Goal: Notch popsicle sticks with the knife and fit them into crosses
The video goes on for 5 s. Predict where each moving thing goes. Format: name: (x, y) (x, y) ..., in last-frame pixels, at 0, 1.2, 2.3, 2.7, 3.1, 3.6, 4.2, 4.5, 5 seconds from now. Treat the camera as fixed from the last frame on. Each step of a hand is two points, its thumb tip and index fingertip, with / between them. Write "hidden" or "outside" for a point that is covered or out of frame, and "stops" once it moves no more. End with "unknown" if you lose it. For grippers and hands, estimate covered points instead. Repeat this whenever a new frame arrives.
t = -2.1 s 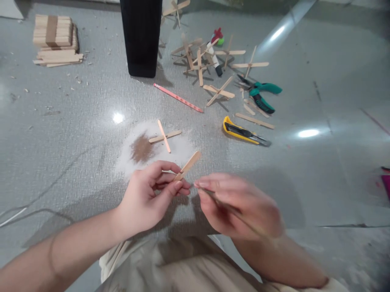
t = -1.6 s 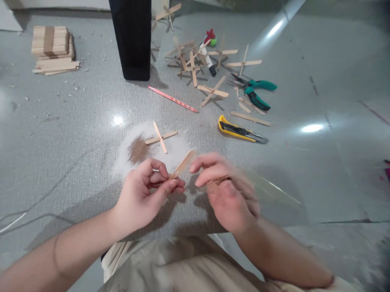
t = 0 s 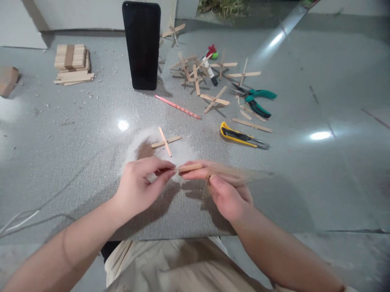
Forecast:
notched popsicle stick: (180, 169) (174, 158) (196, 137) (195, 134) (191, 151) (187, 171) (184, 166) (182, 165) (186, 160)
popsicle stick cross: (166, 142) (166, 142) (165, 144) (162, 147) (168, 146) (175, 153) (187, 164) (191, 164) (194, 162)
left hand: (170, 169)/(172, 166) (167, 165)/(165, 159) (162, 145)/(160, 134) (166, 146)/(163, 137) (169, 151)/(170, 142) (177, 158)/(176, 152) (190, 171)/(190, 164) (187, 169)/(189, 159) (196, 169)/(193, 161)
right hand: (211, 173)/(187, 178) (185, 158)/(179, 155) (203, 140)/(201, 135) (201, 142)/(197, 136) (202, 153)/(195, 150) (200, 173)/(193, 169) (195, 170)/(192, 167) (199, 170)/(195, 165) (200, 167)/(199, 164)

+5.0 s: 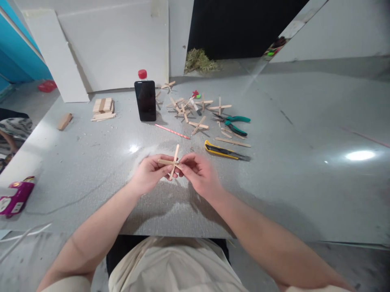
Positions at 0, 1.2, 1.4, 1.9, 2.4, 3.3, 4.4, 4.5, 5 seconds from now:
notched popsicle stick: (171, 163) (175, 168) (174, 168) (177, 171) (171, 182) (171, 175) (177, 163) stops
popsicle stick cross: (175, 163) (179, 170) (180, 169) (183, 171) (177, 181) (177, 175) (178, 164) stops
left hand: (176, 168)/(178, 165) (175, 171)/(181, 169) (175, 170)/(182, 170) (178, 184)/(178, 158) (178, 194)/(182, 162) (176, 188)/(181, 168) (175, 175)/(176, 151) (174, 174)/(176, 151) (173, 174)/(180, 156)
right hand: (179, 166)/(180, 166) (183, 175)/(181, 174) (183, 174)/(181, 173) (187, 173)/(186, 173) (183, 180)/(182, 182) (183, 176)/(181, 176) (184, 161)/(185, 162) stops

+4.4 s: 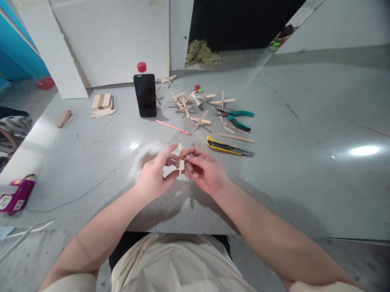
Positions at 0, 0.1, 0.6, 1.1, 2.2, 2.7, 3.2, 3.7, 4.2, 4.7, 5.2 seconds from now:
left hand: (176, 172)/(177, 147) (176, 171)/(177, 147) (175, 170)/(181, 152) (173, 168)/(181, 157) (171, 166)/(178, 160) (172, 166)/(179, 161) (169, 167)/(175, 161) (169, 167)/(178, 161) (171, 168)/(177, 156) (173, 168)/(176, 151) (174, 168)/(175, 149)
right hand: (186, 157)/(186, 158) (186, 157)/(186, 158) (185, 157)/(185, 159) (186, 162)/(183, 161) (186, 165)/(182, 158) (186, 164)/(184, 158) (186, 167)/(183, 158) (185, 167)/(184, 158) (187, 166)/(185, 157) stops

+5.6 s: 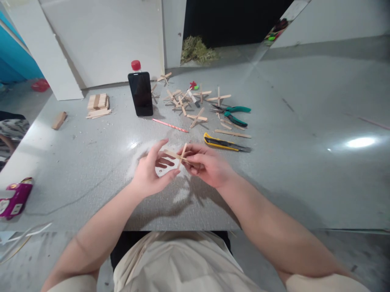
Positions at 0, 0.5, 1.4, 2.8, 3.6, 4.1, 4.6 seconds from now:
notched popsicle stick: (180, 158) (177, 158) (173, 159) (167, 159) (182, 92) (176, 83) (173, 88)
popsicle stick cross: (182, 158) (180, 158) (174, 159) (168, 158) (182, 92) (176, 83) (172, 91)
left hand: (177, 172)/(169, 143) (177, 171)/(175, 154) (174, 168)/(173, 151) (171, 174)/(172, 148) (160, 154)/(159, 144) (160, 149)/(159, 143) (159, 147)/(158, 142)
right hand: (187, 159)/(180, 156) (182, 159)/(178, 153) (180, 164)/(178, 164) (178, 163)/(174, 164) (184, 93)/(187, 87) (174, 82)/(176, 78) (181, 77)/(183, 72)

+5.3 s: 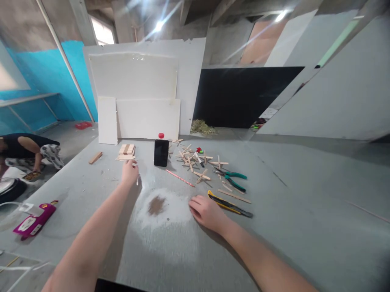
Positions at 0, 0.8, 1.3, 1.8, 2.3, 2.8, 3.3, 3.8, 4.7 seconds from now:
clear plastic triangle ruler: (199, 208) (199, 208) (199, 208) (199, 208) (199, 208) (199, 208) (199, 208) (199, 208) (200, 235)
plain popsicle stick: hidden hidden hidden (133, 185) (138, 187) (140, 187) (144, 190) (151, 200) hidden
right hand: (190, 209)/(191, 210) (185, 209)/(183, 201) (192, 206)/(193, 208) (208, 220)/(202, 223) (207, 219)/(202, 222) (210, 217)/(200, 216) (207, 218)/(198, 215) (200, 217)/(191, 209) (202, 269)/(197, 243)

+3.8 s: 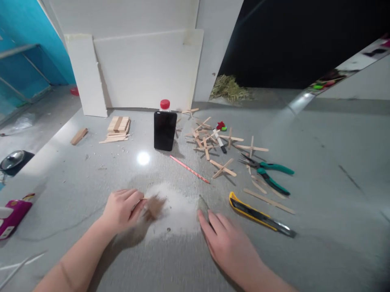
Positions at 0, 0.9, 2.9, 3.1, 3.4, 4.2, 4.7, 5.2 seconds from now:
clear plastic triangle ruler: (204, 208) (209, 246) (201, 207) (199, 209) (200, 206) (200, 205) (198, 207) (193, 210)
plain popsicle stick: (143, 200) hidden (160, 222) stops
left hand: (141, 199)/(140, 203) (158, 212)/(158, 201) unknown
right hand: (210, 225)/(198, 213) outside/(202, 264) (204, 213)/(203, 214) (201, 215)/(202, 219) (201, 214)/(203, 218) (198, 216)/(201, 219) (196, 218)/(201, 221) (191, 225)/(190, 223)

